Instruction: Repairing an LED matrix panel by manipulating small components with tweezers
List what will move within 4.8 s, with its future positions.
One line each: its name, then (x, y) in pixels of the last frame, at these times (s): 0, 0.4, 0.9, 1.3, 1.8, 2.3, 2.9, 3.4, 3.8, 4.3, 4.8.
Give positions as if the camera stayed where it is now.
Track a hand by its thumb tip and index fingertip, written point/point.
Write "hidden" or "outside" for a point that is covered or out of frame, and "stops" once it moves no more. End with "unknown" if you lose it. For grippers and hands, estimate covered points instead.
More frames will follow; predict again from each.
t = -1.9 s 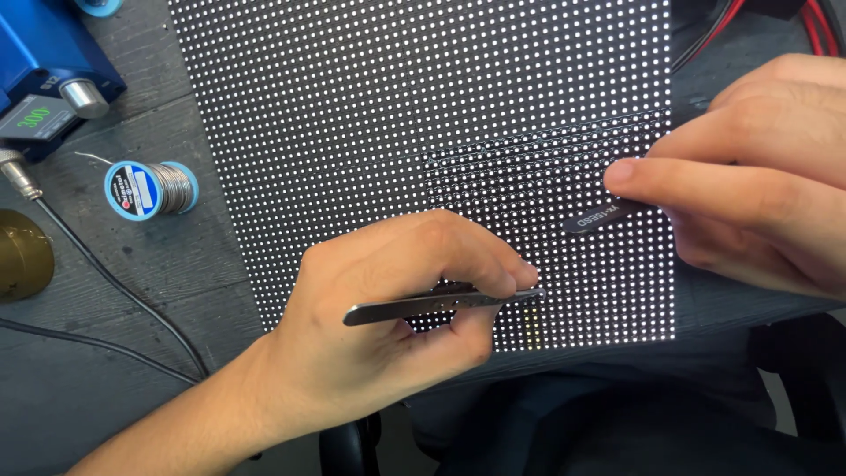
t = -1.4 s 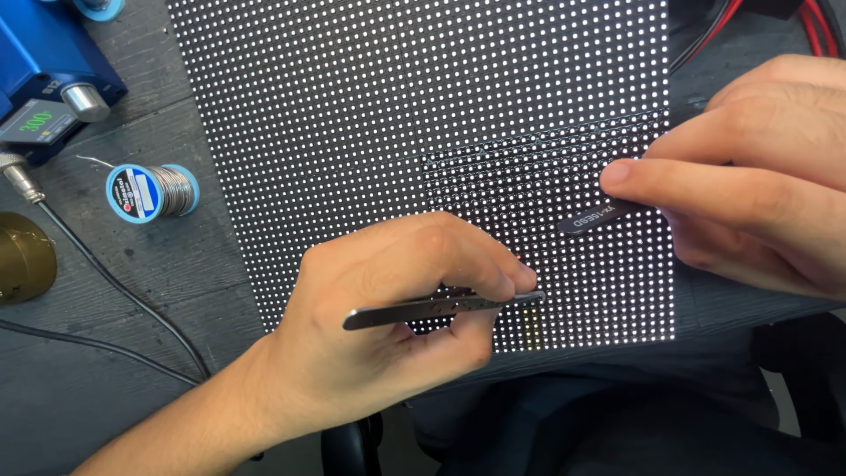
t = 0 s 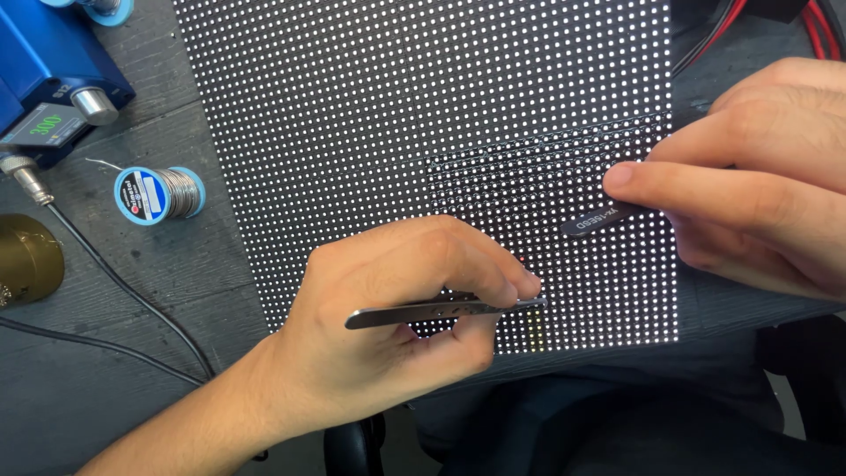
silver metal tweezers: (446, 309) (446, 310) (441, 310) (436, 310) (428, 302) (424, 310) (433, 329) (432, 319) (426, 314) stops
left hand: (485, 296)/(498, 305) (491, 295)/(498, 307) (483, 298)/(492, 307) (478, 300)/(489, 308) (478, 292)/(487, 286) (477, 302)/(488, 288) (481, 310)/(494, 302) (467, 301)/(486, 297) (463, 295)/(482, 296) stops

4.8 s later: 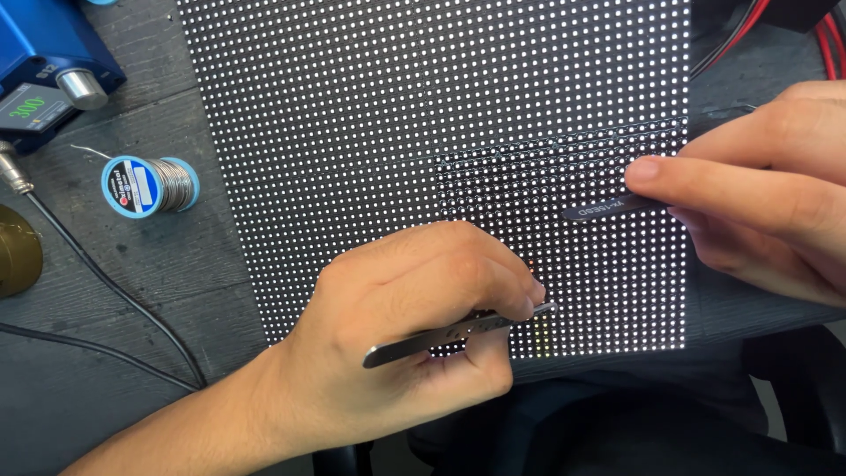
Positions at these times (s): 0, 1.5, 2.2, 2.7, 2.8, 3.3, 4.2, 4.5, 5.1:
left hand: (499, 310)/(519, 315) (496, 311)/(521, 323) (489, 324)/(500, 330) (482, 320)/(492, 328) (484, 322)/(495, 331) (487, 321)/(499, 334) (496, 328)/(501, 337) stops

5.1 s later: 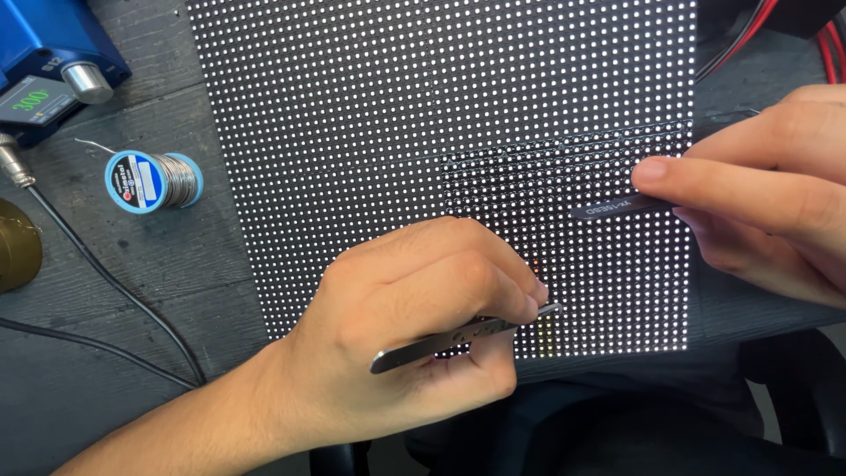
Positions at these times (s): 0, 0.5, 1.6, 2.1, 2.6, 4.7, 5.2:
silver metal tweezers: (464, 333) (465, 332) (466, 331) (465, 329) (471, 329) (436, 426) (437, 422)
left hand: (505, 320)/(514, 327) (505, 318)/(512, 325) (509, 316)/(516, 323) (508, 315)/(516, 324) (510, 315)/(521, 324) (542, 364)/(544, 339) (551, 348)/(551, 332)

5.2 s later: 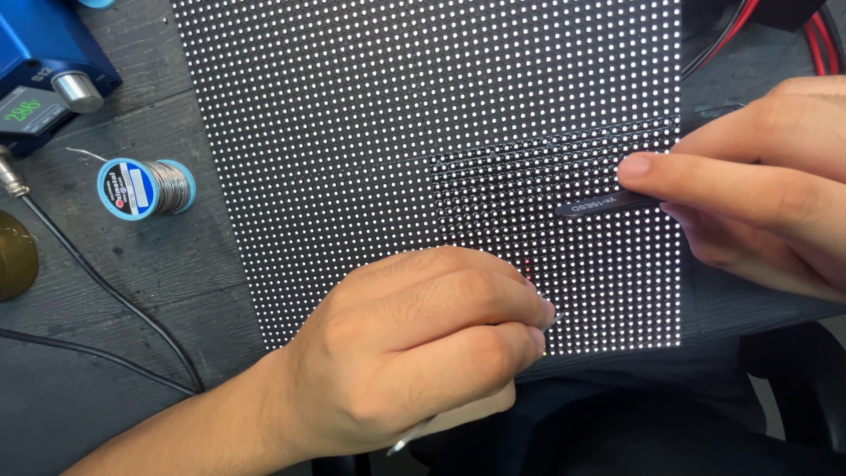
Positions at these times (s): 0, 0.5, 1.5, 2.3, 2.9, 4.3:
silver metal tweezers: (418, 430) (422, 438) (420, 433) (415, 432) (418, 432) (413, 410)
black ESD tweezers: hidden (643, 199) (631, 209) (629, 209) (628, 208) hidden
left hand: (528, 354)/(531, 337) (541, 356)/(539, 347) (526, 359)/(528, 352) (525, 357)/(520, 351) (524, 354)/(524, 349) (512, 338)/(520, 348)

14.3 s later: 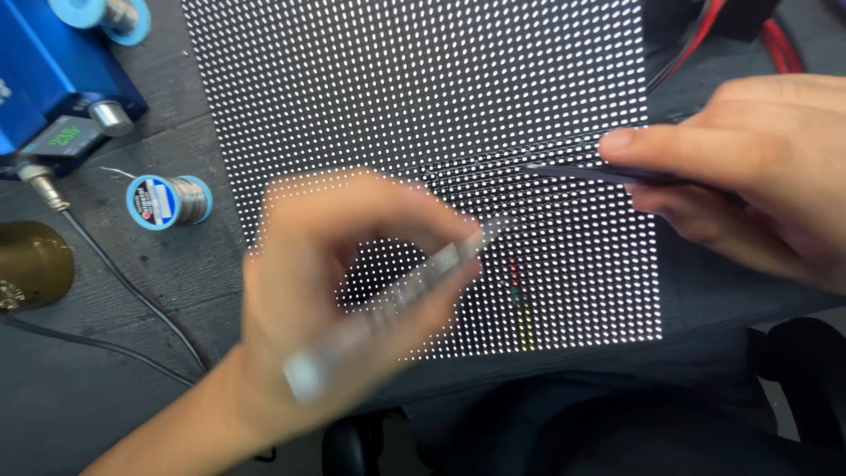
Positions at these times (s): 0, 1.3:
silver metal tweezers: (403, 294) (454, 179)
black ESD tweezers: (624, 175) (414, 302)
left hand: (481, 258)/(479, 244) (473, 310)/(475, 292)
right hand: (652, 193)/(616, 137) (642, 400)/(529, 236)

